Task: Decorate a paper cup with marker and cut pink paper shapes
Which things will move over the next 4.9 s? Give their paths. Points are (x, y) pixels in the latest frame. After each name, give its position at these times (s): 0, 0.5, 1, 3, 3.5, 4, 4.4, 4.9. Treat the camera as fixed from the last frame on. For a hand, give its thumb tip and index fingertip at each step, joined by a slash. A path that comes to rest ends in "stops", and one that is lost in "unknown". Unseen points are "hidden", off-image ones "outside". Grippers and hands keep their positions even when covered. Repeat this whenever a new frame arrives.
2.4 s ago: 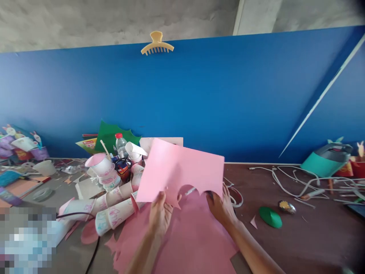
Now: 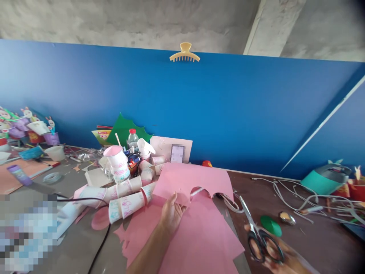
black-handled scissors: (255, 231) (213, 216) (205, 217) (200, 206) stops
right hand: (268, 240)/(250, 228) (216, 218)/(206, 219) (202, 217)/(197, 219) (200, 207)/(199, 221) (199, 207)/(200, 221) (199, 207)/(200, 221) stops

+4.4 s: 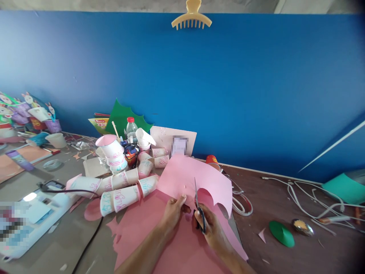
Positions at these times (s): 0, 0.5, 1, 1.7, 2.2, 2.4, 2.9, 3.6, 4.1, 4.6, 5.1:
pink paper sheet with cut-outs: (194, 177) (195, 178) (196, 178) (196, 179) (196, 179) (196, 179) (196, 181) (198, 186) (201, 189) (203, 190) (207, 192)
left hand: (187, 193)/(189, 208) (187, 193)/(189, 208) (186, 193)/(189, 209) (186, 193)/(189, 210) (186, 193)/(189, 209) (185, 193)/(189, 209) (183, 190)/(187, 194) (184, 190)/(185, 197) (184, 190)/(185, 194) (183, 190)/(185, 192) (183, 190)/(184, 190)
right hand: (196, 209)/(196, 221) (194, 209)/(195, 220) (194, 211)/(194, 217) (194, 213)/(193, 217) (195, 214)/(193, 213) (194, 213)/(193, 213) (195, 215)/(192, 213) (194, 215)/(191, 215) stops

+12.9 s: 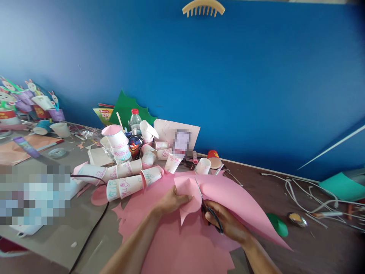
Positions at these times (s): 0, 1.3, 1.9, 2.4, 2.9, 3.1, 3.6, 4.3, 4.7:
pink paper sheet with cut-outs: (222, 195) (220, 195) (220, 196) (215, 191) (210, 186) (207, 190) (212, 203) (215, 206) (213, 200)
black-handled scissors: (206, 206) (204, 207) (205, 208) (211, 208) (216, 218) (243, 211) (223, 180) stops
right hand: (204, 211)/(205, 218) (206, 215)/(203, 219) (207, 213)/(202, 217) (215, 211)/(201, 212) (222, 227)/(206, 221) (256, 223)/(227, 207) (213, 185)/(214, 174) (213, 185)/(213, 177) (217, 182)/(218, 175)

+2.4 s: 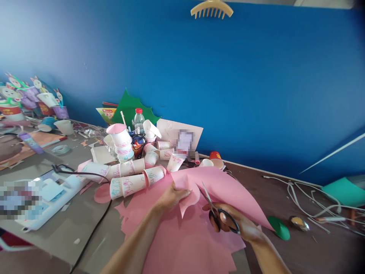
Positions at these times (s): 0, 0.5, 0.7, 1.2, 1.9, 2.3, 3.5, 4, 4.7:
pink paper sheet with cut-outs: (218, 192) (213, 187) (210, 191) (215, 204) (218, 207) (216, 201) (210, 186) (214, 191) (215, 193)
black-handled scissors: (214, 209) (219, 219) (247, 213) (227, 182) (225, 186) (226, 184) (210, 213) (216, 219) (210, 217)
right hand: (219, 212)/(204, 212) (226, 228)/(209, 222) (260, 226)/(230, 209) (216, 186)/(218, 175) (216, 186)/(216, 178) (220, 183)/(221, 176) (213, 219)/(200, 215) (224, 232)/(204, 221) (209, 219)/(199, 221)

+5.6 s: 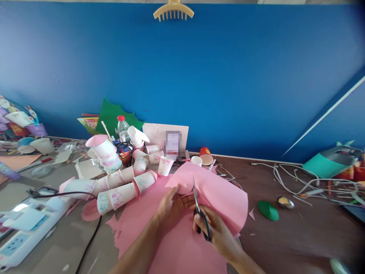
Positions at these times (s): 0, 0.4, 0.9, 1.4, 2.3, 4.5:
pink paper sheet with cut-outs: (211, 193) (219, 191) (217, 189) (214, 189) (217, 188) (197, 189)
black-handled scissors: (198, 211) (198, 205) (200, 204) (197, 202) (198, 200) (196, 207)
left hand: (181, 183)/(191, 190) (184, 186)/(193, 188) (186, 188)/(192, 192) (185, 188)/(191, 191) (186, 187)/(192, 192) (181, 183)/(179, 193)
right hand: (194, 213)/(190, 214) (190, 209)/(193, 209) (191, 207)/(197, 215) (188, 208)/(195, 211) (189, 207)/(195, 211) (190, 216)/(190, 209)

